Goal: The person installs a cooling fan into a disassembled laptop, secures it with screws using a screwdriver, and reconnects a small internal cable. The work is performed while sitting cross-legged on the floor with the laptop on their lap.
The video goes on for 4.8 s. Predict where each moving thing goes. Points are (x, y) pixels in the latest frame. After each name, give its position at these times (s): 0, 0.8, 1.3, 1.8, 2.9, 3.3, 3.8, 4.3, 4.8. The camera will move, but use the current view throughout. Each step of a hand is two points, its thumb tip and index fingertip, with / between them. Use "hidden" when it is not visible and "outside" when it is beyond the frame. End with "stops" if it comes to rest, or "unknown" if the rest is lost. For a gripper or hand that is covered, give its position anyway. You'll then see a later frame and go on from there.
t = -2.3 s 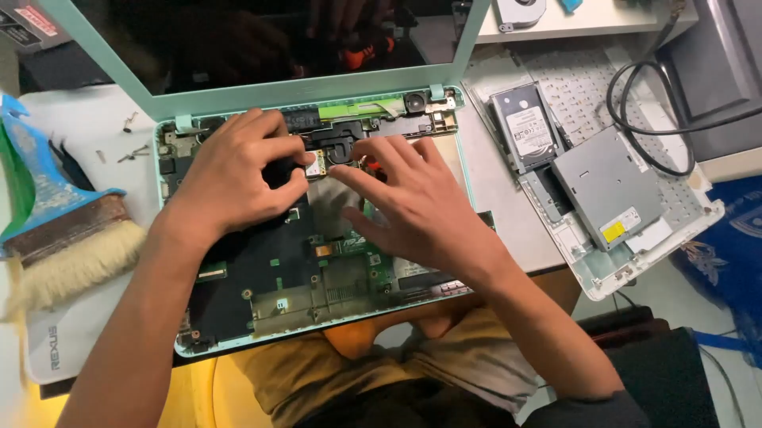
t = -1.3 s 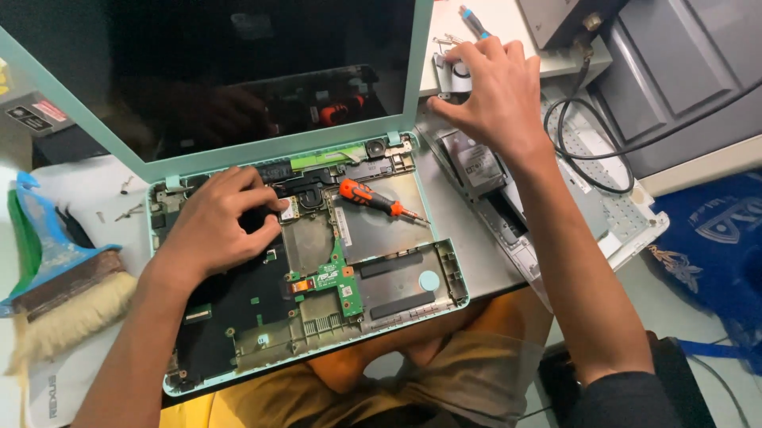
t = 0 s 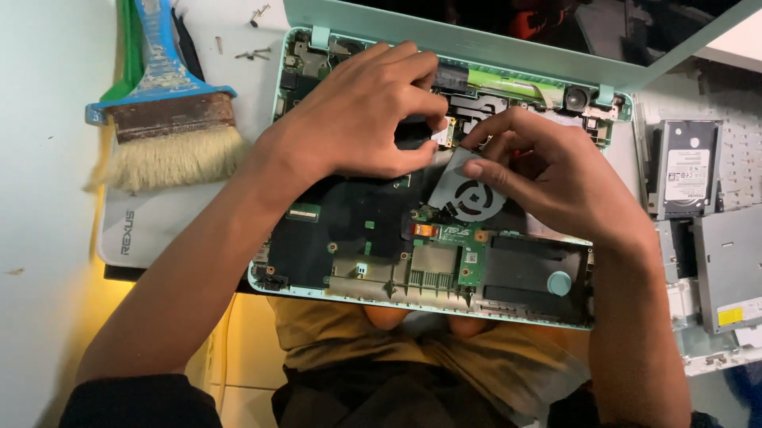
silver laptop cooling fan: (469, 190) (495, 152) (480, 137) (482, 144) (445, 180) (447, 182) (450, 184) (454, 182) (450, 173)
left hand: (428, 137)/(421, 127) (425, 124)/(423, 125) (425, 113)/(423, 128) (435, 109)/(407, 129) (432, 115)/(416, 132) (432, 120)/(416, 134) (434, 165)/(423, 129) (420, 176)/(427, 126) (430, 161)/(426, 121)
right hand: (470, 174)/(470, 151) (520, 122)/(510, 101) (508, 141)/(520, 72) (496, 180)/(510, 175) (465, 218)/(462, 185) (457, 213)/(445, 163) (454, 210)/(440, 161) (439, 209)/(440, 159) (455, 210)/(450, 155)

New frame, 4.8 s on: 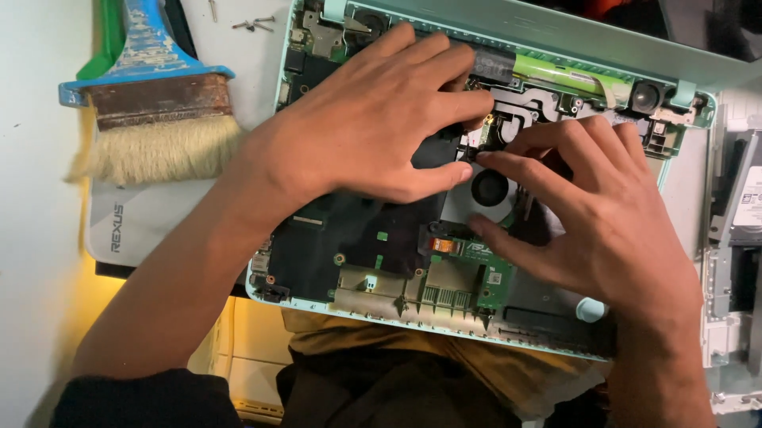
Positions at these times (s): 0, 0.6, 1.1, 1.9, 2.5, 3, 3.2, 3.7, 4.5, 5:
silver laptop cooling fan: (486, 191) (483, 189) (479, 185) (473, 193) (473, 194) (479, 196) (478, 197) (483, 201) (548, 166) (524, 148)
orange and black screwdriver: (606, 189) (606, 189) (606, 189) (606, 189) (606, 189) (606, 189) (606, 189) (606, 189) (606, 189) (643, 179)
left hand: (459, 161)/(460, 112) (454, 151)/(460, 114) (453, 150)/(455, 121) (459, 152)/(463, 122) (457, 148)/(458, 123) (457, 136)/(453, 131) (459, 136)/(453, 132) (454, 135)/(455, 131) (460, 139)/(458, 132) (441, 192)/(456, 127)
right hand: (480, 218)/(483, 156) (462, 225)/(450, 213) (461, 249)/(437, 229) (465, 230)/(450, 219) (491, 216)/(481, 199) (469, 243)/(471, 164) (466, 232)/(474, 154) (467, 218)/(472, 154) (523, 197)/(558, 111) (620, 187)/(659, 128)

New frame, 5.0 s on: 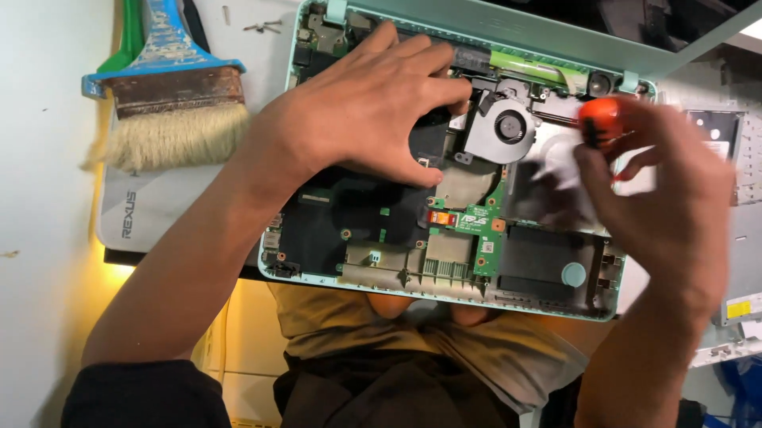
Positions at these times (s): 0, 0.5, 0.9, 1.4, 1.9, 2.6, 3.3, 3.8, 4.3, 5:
orange and black screwdriver: (599, 133) (501, 154) (497, 156) (512, 133) (541, 137) (664, 131) (643, 76) (664, 63) (592, 73) (691, 99)
left hand: (431, 173)/(440, 112) (421, 185)/(446, 112) (421, 183)/(446, 108) (441, 180)/(444, 109) (428, 166)/(448, 108) (433, 149)/(448, 111) (423, 149)/(448, 105) (421, 146)/(444, 102) stops
right hand: (585, 157)/(609, 100) (494, 178)/(536, 101) (494, 177)/(540, 105) (514, 148)/(579, 90) (550, 141)/(618, 83) (715, 109)/(667, 97) (615, 83)/(621, 25) (624, 68)/outside (601, 130)/(576, 58) (652, 164)/(677, 145)

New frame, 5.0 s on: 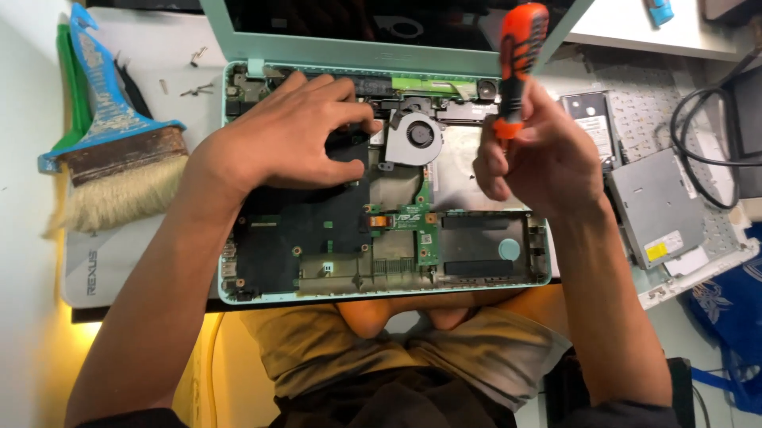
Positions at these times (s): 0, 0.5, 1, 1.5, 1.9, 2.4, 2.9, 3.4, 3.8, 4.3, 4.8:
orange and black screwdriver: (516, 83) (469, 69) (377, 139) (384, 152) (382, 157) (390, 172) (384, 194) (380, 205) (325, 260) (330, 280) (436, 151)
left hand: (355, 168)/(367, 131) (359, 173)/(365, 137) (360, 168)/(360, 132) (371, 157)/(363, 136) (367, 160)/(363, 135) (361, 168)/(365, 131) (357, 160)/(364, 130) (346, 161)/(366, 132) (335, 159)/(362, 134) (359, 162)/(365, 134) (360, 161)/(364, 135)
right hand: (521, 138)/(532, 119) (489, 73)/(456, 62) (375, 183)/(375, 139) (368, 194)/(369, 139) (366, 198)/(368, 146) (366, 206)/(366, 125) (366, 202)/(408, 180) (392, 224)/(384, 190) (321, 194)/(331, 154) (364, 298)/(317, 268) (459, 158)/(467, 85)

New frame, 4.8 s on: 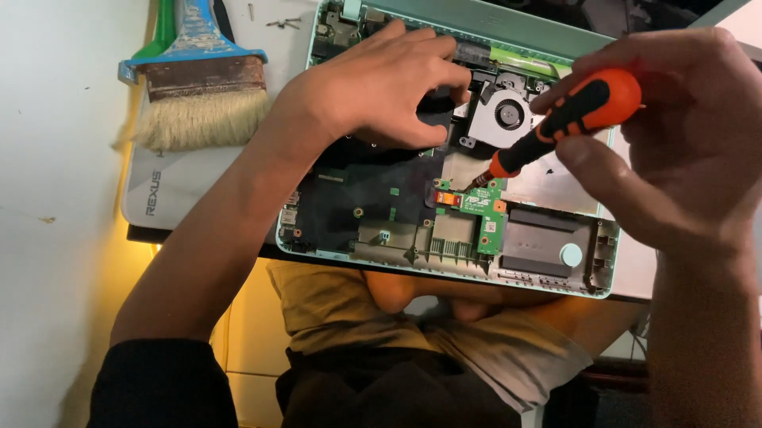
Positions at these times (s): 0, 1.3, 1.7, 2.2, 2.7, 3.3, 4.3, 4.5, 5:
orange and black screwdriver: (550, 131) (490, 138) (486, 137) (459, 161) (476, 145) (481, 140) (485, 144) (472, 158) (494, 153)
left hand: (434, 129)/(445, 102) (434, 128)/(445, 101) (432, 129)/(445, 100) (423, 129)/(449, 98) (428, 132)/(444, 96) (437, 155)/(445, 97) (429, 159)/(444, 101) (433, 158)/(430, 106) (429, 169)/(452, 104)
right hand: (572, 145)/(620, 61) (496, 159)/(516, 96) (492, 162)/(500, 99) (441, 170)/(448, 141) (433, 161)/(486, 121) (431, 141)/(477, 120) (470, 148)/(473, 114) (440, 170)/(461, 122) (473, 150)/(486, 123)

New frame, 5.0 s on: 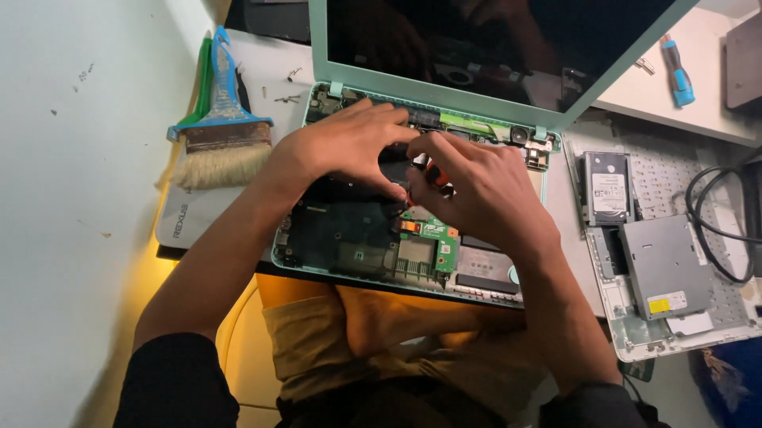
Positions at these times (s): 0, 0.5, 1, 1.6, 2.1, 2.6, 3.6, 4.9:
silver laptop cooling fan: (449, 151) (449, 151) (449, 151) (449, 151) (449, 151) (449, 151) (449, 151) (446, 168)
orange and black screwdriver: (430, 175) (418, 172) (432, 158) (472, 130) (529, 117) (527, 109) (532, 111) (462, 158)
left hand: (398, 199)/(413, 150) (399, 184)/(399, 149) stops
right hand: (416, 174)/(420, 154) (391, 177)/(413, 156) (416, 171)/(413, 136) (477, 119)/(477, 101) (525, 151)/(513, 106) (526, 142)/(525, 96) (532, 139)/(531, 101) (447, 198)/(454, 145)

